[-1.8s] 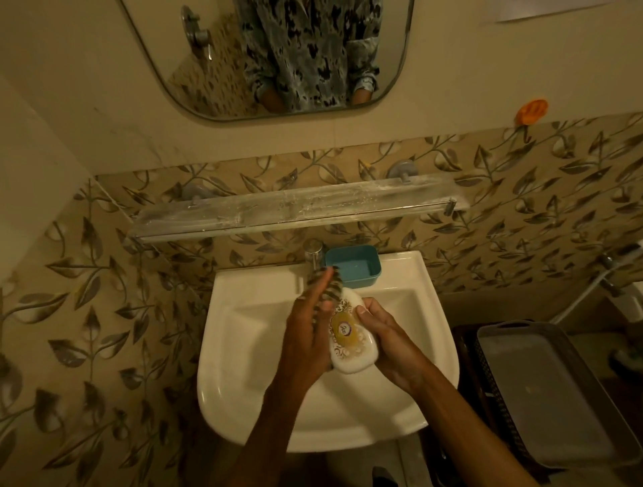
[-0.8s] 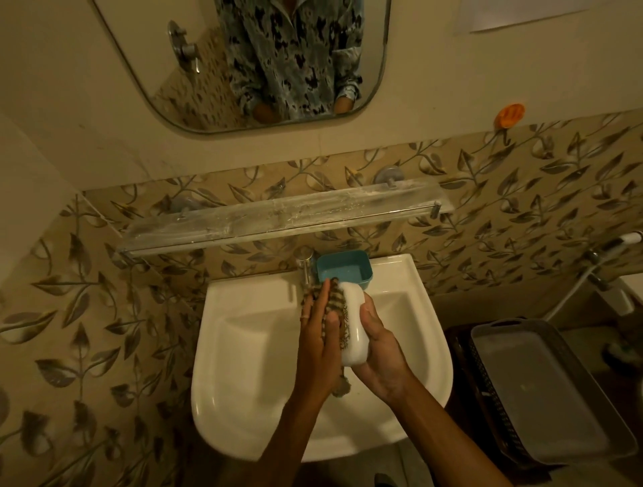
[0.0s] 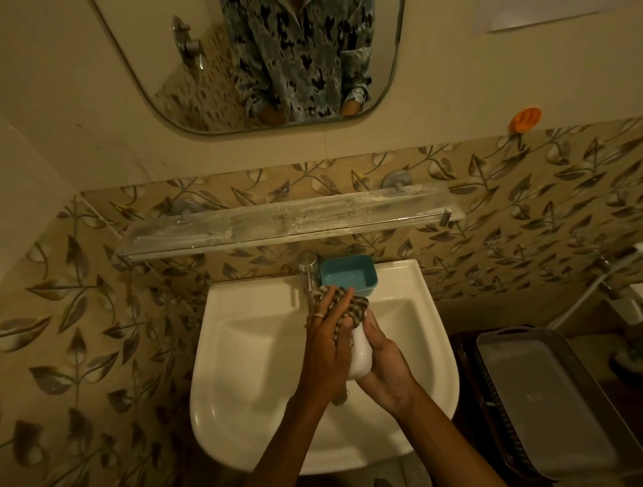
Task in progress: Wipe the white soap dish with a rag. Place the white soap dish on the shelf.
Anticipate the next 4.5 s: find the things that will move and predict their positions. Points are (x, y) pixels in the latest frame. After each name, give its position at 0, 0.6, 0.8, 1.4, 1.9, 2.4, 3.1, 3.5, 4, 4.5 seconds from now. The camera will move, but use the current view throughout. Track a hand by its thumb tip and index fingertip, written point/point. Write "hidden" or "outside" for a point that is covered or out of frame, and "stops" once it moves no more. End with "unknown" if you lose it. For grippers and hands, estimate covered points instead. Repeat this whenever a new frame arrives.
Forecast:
white soap dish: (358, 346) (357, 328) (362, 333) (346, 315) (293, 277) (254, 204) (259, 218) stops
checkered rag: (342, 307) (264, 288) (274, 279) (274, 283) (274, 283) (274, 283) (274, 283) (274, 283) (274, 283) (277, 289)
left hand: (346, 316)/(349, 289) (266, 266)/(260, 262) (292, 287)/(288, 262) (303, 297)/(311, 290) (277, 287)/(266, 262) (237, 219)/(219, 189) (243, 233)/(227, 208) (208, 235)/(207, 228) (283, 307)/(278, 277) (280, 303)/(269, 294)
right hand: (364, 319)/(345, 307) (368, 312)/(354, 299) (373, 318)/(360, 305) (350, 298)/(342, 283) (293, 301)/(294, 248) (276, 215)/(285, 180) (278, 229)/(287, 201) (304, 229)/(304, 215) (359, 303)/(357, 278) (369, 295)/(358, 277)

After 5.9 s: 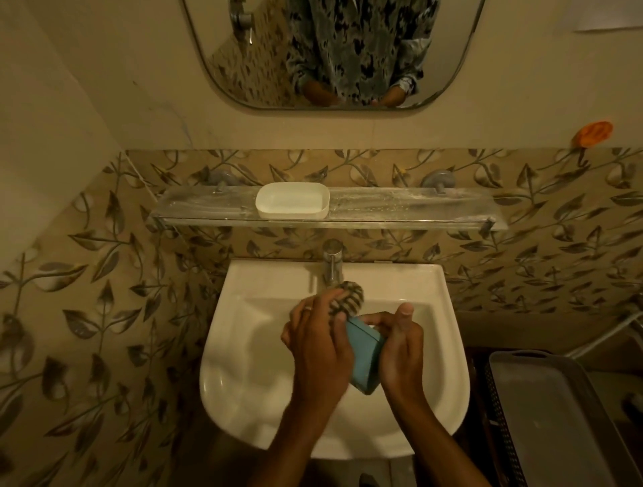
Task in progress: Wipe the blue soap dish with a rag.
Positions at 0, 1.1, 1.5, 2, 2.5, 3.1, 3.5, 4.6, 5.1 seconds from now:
checkered rag: (345, 300) (371, 300) (319, 329) (295, 303) (304, 303) (374, 272) (373, 280) (341, 260) (338, 262)
blue soap dish: (362, 351) (359, 318) (363, 321) (340, 324) (358, 314) (349, 281) (347, 280) (365, 289) (367, 292)
left hand: (337, 310)/(338, 293) (367, 322)/(368, 293) (297, 297)/(309, 287) (286, 306)/(282, 287) (291, 299)/(285, 278) (368, 308)/(373, 277) (376, 314)/(380, 278) (332, 288)/(335, 255) (325, 283)/(331, 250)
right hand: (414, 306)/(362, 320) (446, 276)/(415, 298) (457, 274)/(414, 290) (388, 296)/(360, 305) (403, 277)/(387, 298) (392, 254)/(376, 273) (397, 249)/(382, 271) (403, 249)/(383, 276) (413, 253)/(384, 278)

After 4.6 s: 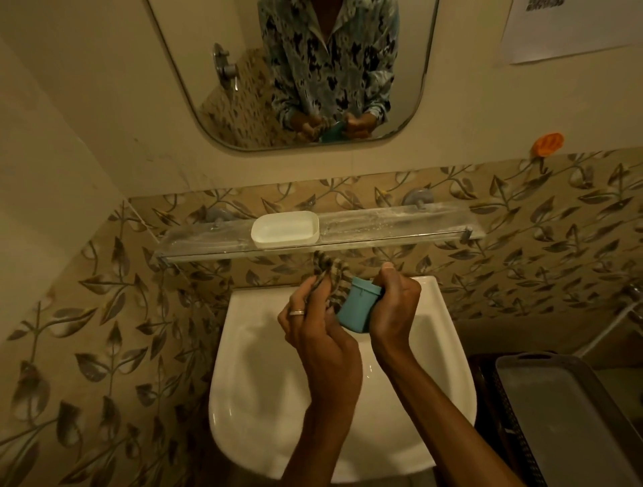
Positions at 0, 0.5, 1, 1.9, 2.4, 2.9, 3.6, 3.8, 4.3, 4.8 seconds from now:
checkered rag: (332, 279) (330, 282) (336, 281) (289, 314) (347, 296) (361, 297) (332, 288) (392, 314) (326, 367) (304, 332)
blue soap dish: (354, 303) (355, 304) (358, 308) (344, 303) (340, 306) (346, 310) (359, 323) (349, 308) (356, 317) (349, 315)
left hand: (327, 306)/(326, 276) (320, 302)/(323, 271) (332, 300)/(336, 274) (279, 307)/(273, 281) (340, 328)/(343, 292) (347, 327)/(359, 293) (318, 316)/(325, 283) (390, 348)/(407, 317) (305, 345)/(305, 323) (293, 325)/(287, 296)
right hand: (387, 264)/(372, 291) (397, 267)/(372, 292) (397, 273)/(380, 302) (392, 273)/(365, 291) (386, 274)/(370, 306) (392, 278)/(374, 307) (398, 287)/(384, 319) (396, 285)/(383, 310) (405, 289)/(377, 304) (370, 312)/(361, 289)

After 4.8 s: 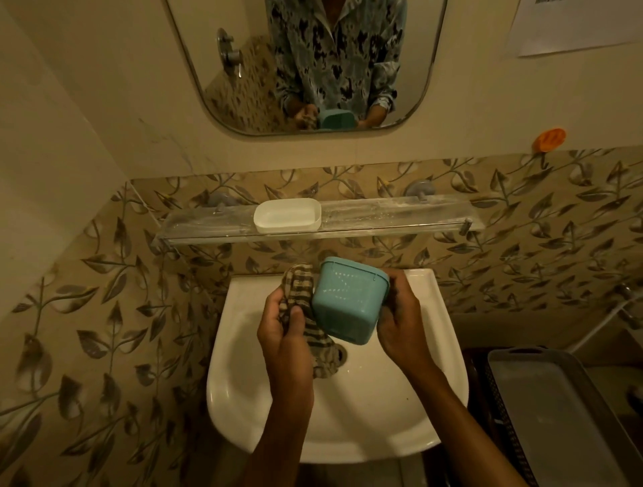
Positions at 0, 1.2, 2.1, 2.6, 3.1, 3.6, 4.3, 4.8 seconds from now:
checkered rag: (305, 313) (351, 286) (352, 292) (357, 303) (367, 306) (278, 325) (390, 277) (369, 280)
blue soap dish: (350, 299) (366, 309) (363, 314) (356, 318) (357, 322) (373, 320) (391, 329) (373, 327)
left hand: (295, 307)/(289, 278) (334, 319)/(344, 284) (339, 315)/(348, 288) (355, 329)/(365, 298) (357, 334)/(373, 301) (263, 313)/(263, 296) (379, 294)/(396, 263) (345, 290)/(364, 262)
right hand: (370, 297)/(362, 274) (398, 277)/(382, 305) (398, 279)/(383, 309) (391, 280)/(381, 311) (396, 282)/(381, 316) (405, 299)/(381, 296) (416, 285)/(382, 279) (396, 289)/(368, 284)

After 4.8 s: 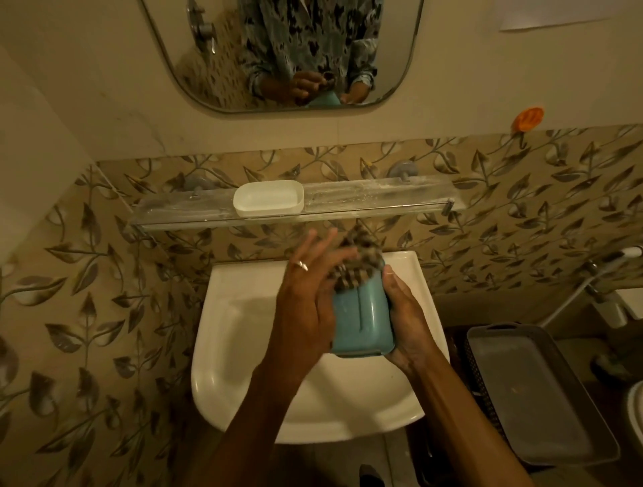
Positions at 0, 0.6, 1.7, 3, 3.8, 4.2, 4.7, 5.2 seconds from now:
checkered rag: (355, 261) (361, 272) (386, 304) (332, 322) (359, 278) (378, 280) (318, 335) (305, 372)
blue soap dish: (359, 308) (359, 296) (375, 274) (365, 292) (378, 272) (357, 268) (387, 287) (353, 321)
left hand: (330, 271)/(349, 243) (337, 282)/(357, 260) (388, 337)/(400, 309) (322, 290)/(321, 280) (364, 273)/(360, 234) (388, 302)/(388, 253) (292, 303)/(320, 304) (323, 328)/(307, 303)
right hand: (381, 269)/(353, 266) (388, 265)/(352, 263) (410, 256)/(380, 250) (397, 261)/(372, 252) (407, 247)/(380, 237) (395, 276)/(371, 266) (428, 266)/(406, 251) (331, 375)/(335, 358)

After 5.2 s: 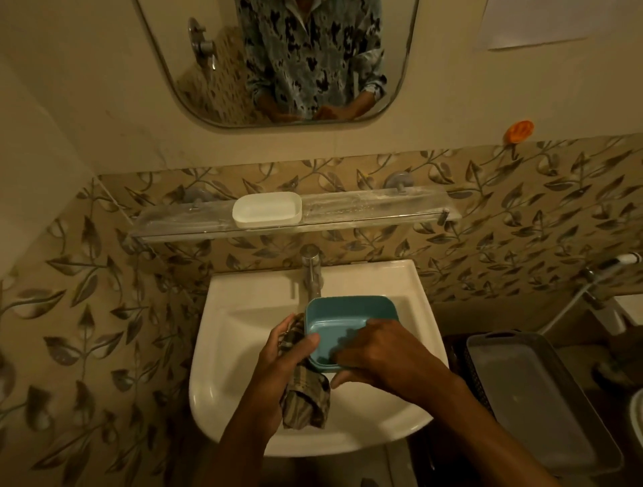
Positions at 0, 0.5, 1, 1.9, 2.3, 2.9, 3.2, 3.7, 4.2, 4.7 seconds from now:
checkered rag: (303, 382) (316, 373) (291, 320) (355, 340) (371, 354) (379, 364) (365, 328) (383, 346) (382, 378) (371, 377)
blue soap dish: (351, 329) (370, 332) (345, 280) (356, 288) (350, 293) (360, 297) (370, 303) (365, 307) (357, 323) (378, 337)
left hand: (320, 337)/(305, 312) (323, 339)/(313, 306) (287, 280)/(275, 261) (347, 276)/(329, 262) (387, 303)/(390, 295) (397, 310)/(399, 303) (368, 305)/(349, 286) (376, 290)/(371, 286) (399, 325)/(401, 318) (367, 327)/(360, 322)
right hand: (329, 384)/(333, 367) (420, 304)/(386, 291) (392, 257)/(367, 254) (391, 266)/(375, 254) (396, 273)/(373, 267) (404, 276)/(384, 266) (409, 284)/(391, 269) (410, 295)/(389, 281) (400, 311)/(382, 299) (401, 313)/(385, 305)

